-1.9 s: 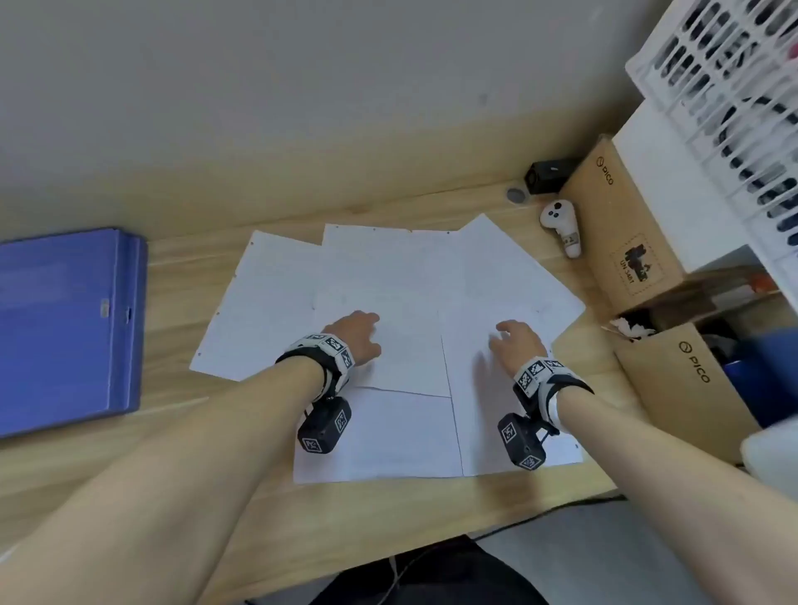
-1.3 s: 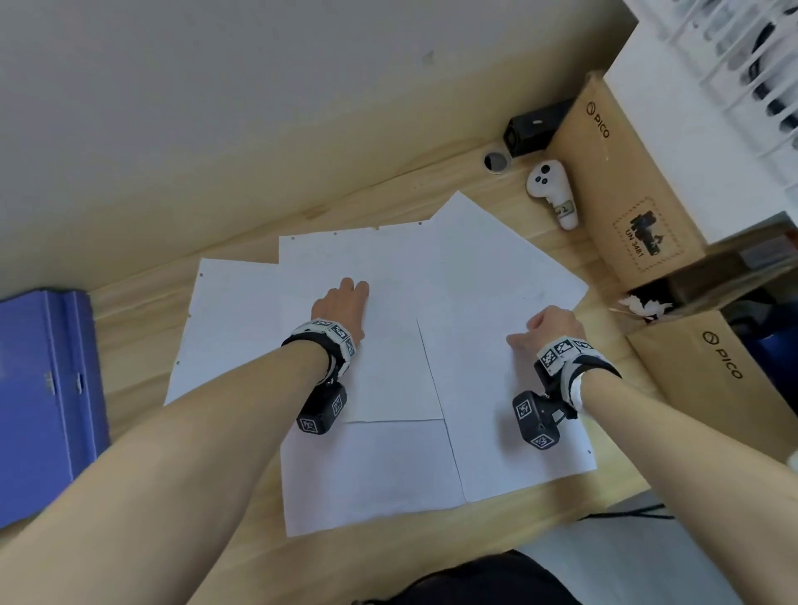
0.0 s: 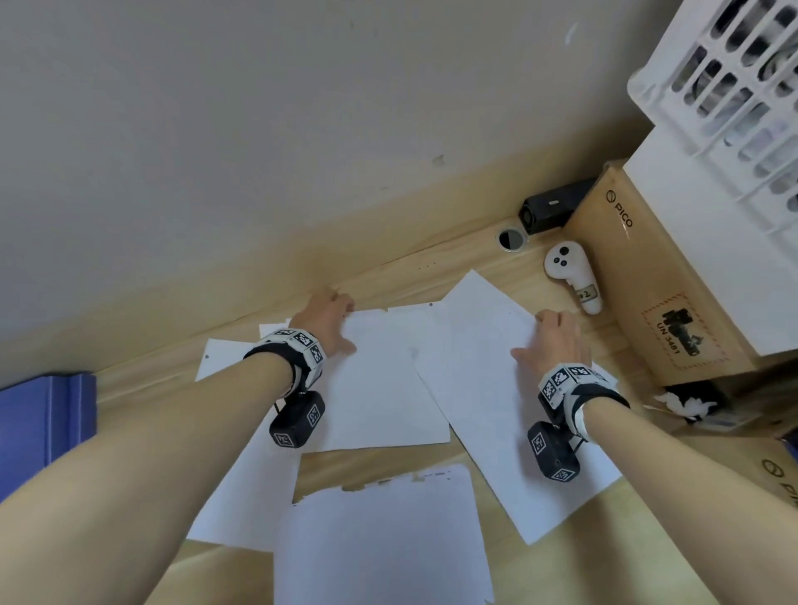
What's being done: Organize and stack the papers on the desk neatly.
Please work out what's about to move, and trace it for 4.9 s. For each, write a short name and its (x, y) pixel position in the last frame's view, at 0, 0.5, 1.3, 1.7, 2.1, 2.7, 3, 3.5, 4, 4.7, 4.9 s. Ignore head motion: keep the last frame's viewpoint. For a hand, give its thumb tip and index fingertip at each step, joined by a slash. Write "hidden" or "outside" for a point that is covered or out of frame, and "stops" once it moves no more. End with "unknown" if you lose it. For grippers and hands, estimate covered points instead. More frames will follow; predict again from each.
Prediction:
white papers with printed table on top: (505, 405) (508, 428) (544, 409) (386, 294) (385, 396) (385, 413) stops
torn-edged text sheet: (380, 549) (380, 549) (380, 549) (380, 549) (380, 549) (389, 573) outside (426, 603) (426, 604) (419, 602) (411, 587)
sheet with gray map picture: (243, 468) (243, 468) (243, 468) (243, 468) (243, 468) (243, 468) (243, 468) (219, 461) (198, 520) (185, 580) (201, 592)
hole-punched sheet with diagram: (368, 377) (376, 382) (373, 400) (362, 438) (365, 546) stops
left hand: (352, 348)/(348, 313) (347, 351)/(348, 337) (353, 439)/(367, 439) (362, 482)/(368, 490) (303, 558)/(326, 532) outside outside (261, 579)/(245, 525) outside outside outside
right hand: (517, 353)/(542, 323) (514, 366)/(541, 347) (552, 364)/(559, 331) (441, 355)/(437, 343) (387, 451)/(383, 443) (390, 523)/(383, 503) (387, 600)/(371, 549) (425, 589)/(411, 538) (425, 589)/(416, 544) (425, 570)/(423, 586) (410, 554)/(415, 575)

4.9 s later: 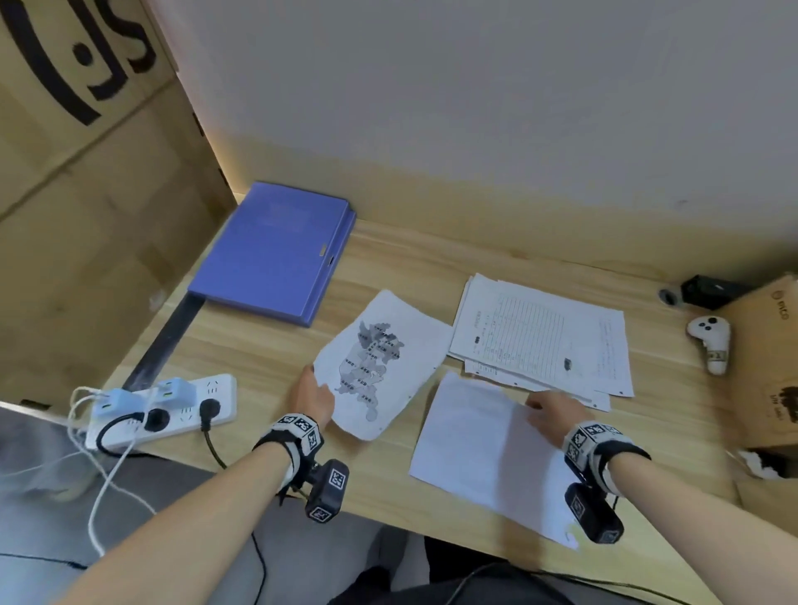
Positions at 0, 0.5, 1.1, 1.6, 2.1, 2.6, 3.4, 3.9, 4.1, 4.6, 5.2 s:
torn-edged text sheet: (496, 455) (470, 281) (422, 397) (423, 403) (420, 408) (447, 438) (476, 499) (428, 469) (420, 465) (415, 471) (386, 443)
sheet with gray map picture: (379, 363) (380, 388) (372, 370) (370, 372) (369, 373) (324, 419) (389, 465) (368, 465) (353, 467) (353, 459) hidden
left hand: (320, 387)/(321, 372) (317, 415)/(320, 405) (334, 393)/(339, 403) (355, 414)/(347, 398) (325, 412)/(301, 393) (277, 374)/(292, 371) (398, 381)/(408, 350) (326, 429)/(335, 404) (319, 428)/(325, 407) (347, 413)/(339, 408) (356, 392)/(357, 388)
right hand: (537, 412)/(537, 423) (523, 291)/(519, 290) (444, 438)/(439, 430) (443, 369)/(438, 351) (457, 362)/(450, 359) (493, 378)/(471, 379) (511, 420)/(501, 418) (406, 413)/(394, 413) (380, 431)/(367, 406) (455, 432)/(471, 431) (449, 410)/(457, 417)

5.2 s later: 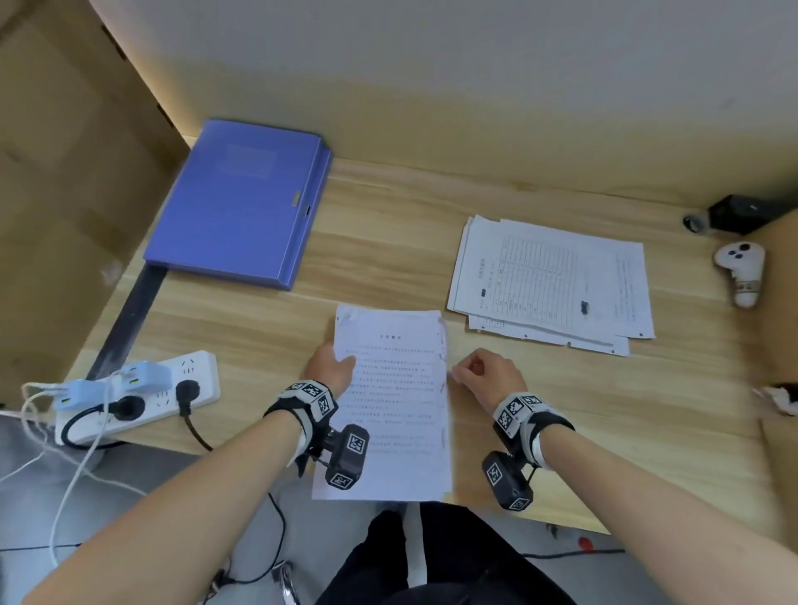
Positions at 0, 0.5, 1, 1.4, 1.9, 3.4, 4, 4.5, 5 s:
white papers with printed table on top: (552, 279) (552, 279) (543, 287) (548, 304) (609, 311) (567, 322) (573, 332) (575, 342) (570, 343)
torn-edged text sheet: (389, 403) (381, 364) stops
hole-punched sheet with diagram: (546, 337) (546, 337) (546, 337) (516, 319) (512, 273) hidden hidden hidden hidden
left hand: (350, 357)/(352, 352) (394, 276)/(381, 250) (462, 280)/(454, 271) (473, 291)/(470, 289) (466, 280)/(472, 279) (509, 260)/(512, 258) (513, 250)/(516, 258) (516, 266)/(523, 259) (557, 271)/(524, 280)
right hand: (455, 369)/(463, 376) (544, 308)/(544, 314) (533, 265)/(545, 239) (566, 271)/(574, 261) (678, 304)/(677, 303) (608, 305)/(617, 298) (601, 324)/(640, 329) (604, 334)/(630, 316) (603, 330)/(629, 303)

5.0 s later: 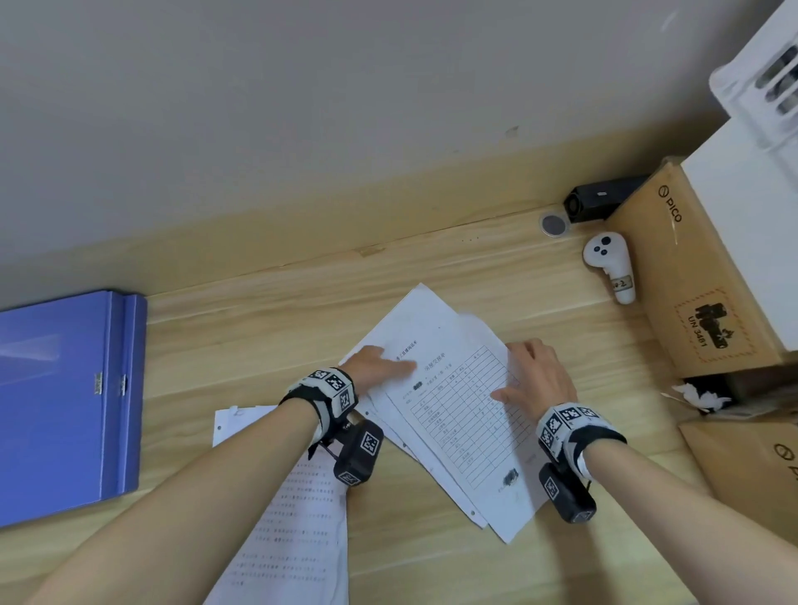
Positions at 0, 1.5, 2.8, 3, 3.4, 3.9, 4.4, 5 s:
white papers with printed table on top: (464, 422) (398, 379) (315, 541) (271, 509) outside outside outside (322, 520)
torn-edged text sheet: (284, 518) (295, 502) hidden hidden hidden hidden hidden hidden
left hand: (417, 357)/(395, 367) (257, 476)/(263, 453) (288, 513)/(287, 487) (253, 471)/(252, 445) (280, 487)/(265, 442) (227, 435)/(264, 445) (281, 470)/(273, 449) (316, 461)/(299, 431)
right hand: (492, 395)/(509, 350) (445, 346)/(452, 336) (377, 475)/(378, 453) (364, 432)/(366, 408) (379, 464)/(377, 424) (396, 398)/(396, 427) (380, 439)/(379, 403) (385, 437)/(397, 392)

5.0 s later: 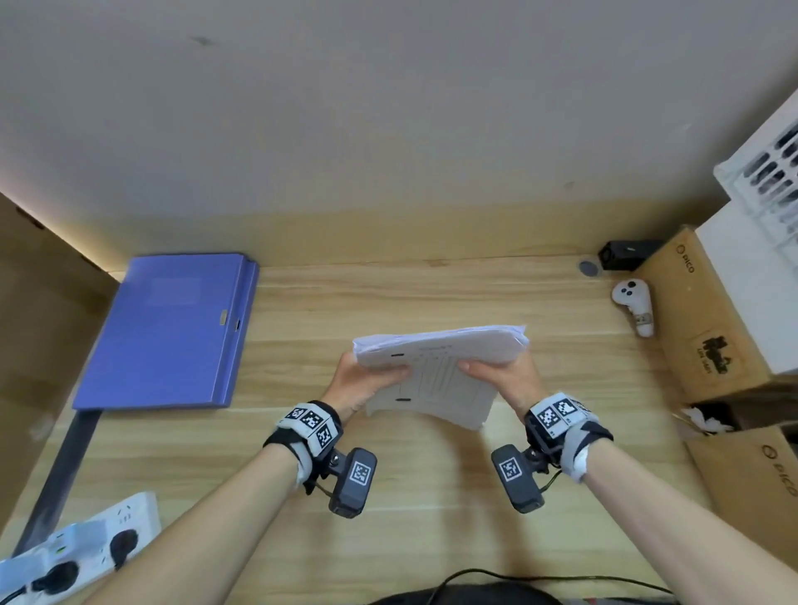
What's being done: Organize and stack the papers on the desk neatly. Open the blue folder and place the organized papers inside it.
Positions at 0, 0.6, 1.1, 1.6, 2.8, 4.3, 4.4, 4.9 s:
white papers with printed table on top: (436, 374) (462, 403) (464, 406) (469, 405) (467, 398) stops
blue folder: (165, 331) (165, 331) (165, 331) (165, 331) (180, 332) (336, 375) stops
left hand: (409, 372)/(401, 348) (420, 387)/(419, 382) (411, 387)/(409, 378) (333, 362)/(333, 351) (121, 346)/(105, 335) (368, 412)/(345, 385) (382, 415)/(344, 383) (400, 401)/(360, 417)
right hand: (460, 365)/(470, 340) (482, 367)/(489, 364) (502, 370)/(507, 348) (458, 347)/(464, 323) (228, 358)/(221, 356) (424, 387)/(416, 382) (429, 391)/(421, 386) (436, 395)/(426, 390)

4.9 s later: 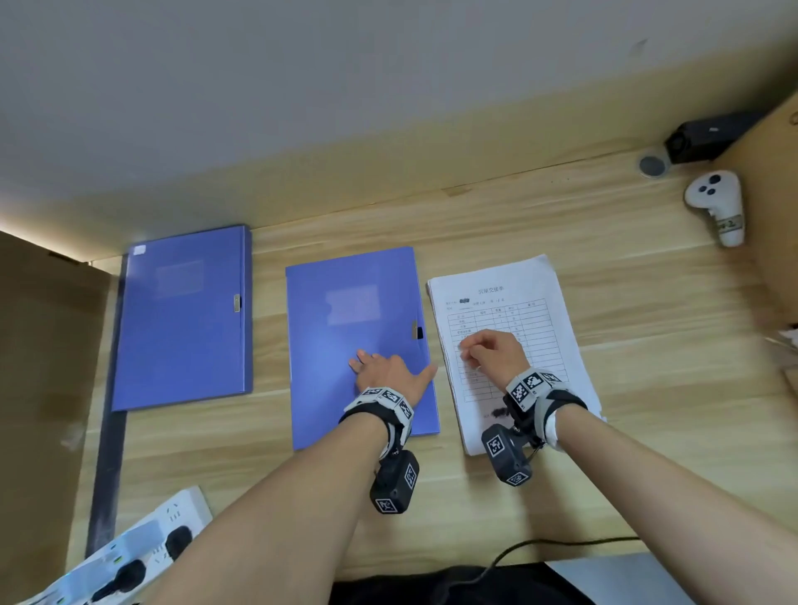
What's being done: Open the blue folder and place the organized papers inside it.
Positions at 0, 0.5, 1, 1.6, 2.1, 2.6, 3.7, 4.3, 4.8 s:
white papers with printed table on top: (511, 353) (511, 353) (511, 353) (511, 353) (511, 353) (511, 353) (512, 342) (388, 300) (263, 344)
blue folder: (359, 346) (355, 348) (340, 359) (302, 361) (308, 354) (300, 349) (300, 349) (300, 349) (356, 347)
left hand: (434, 366)/(392, 385) (410, 344)/(381, 366) (241, 372)/(258, 356) (182, 395)/(154, 322) (258, 393)/(247, 354) (380, 352)/(386, 322) (460, 376)/(461, 363) (347, 342)/(352, 337) (222, 377)/(224, 376)
right hand: (475, 353)/(462, 349) (469, 348)/(455, 349) (407, 367)/(394, 366) (403, 365)/(390, 360) (403, 372)/(393, 365) (522, 339)/(520, 320) (559, 335)/(563, 326) (438, 297)/(442, 280) (392, 340)/(399, 314)

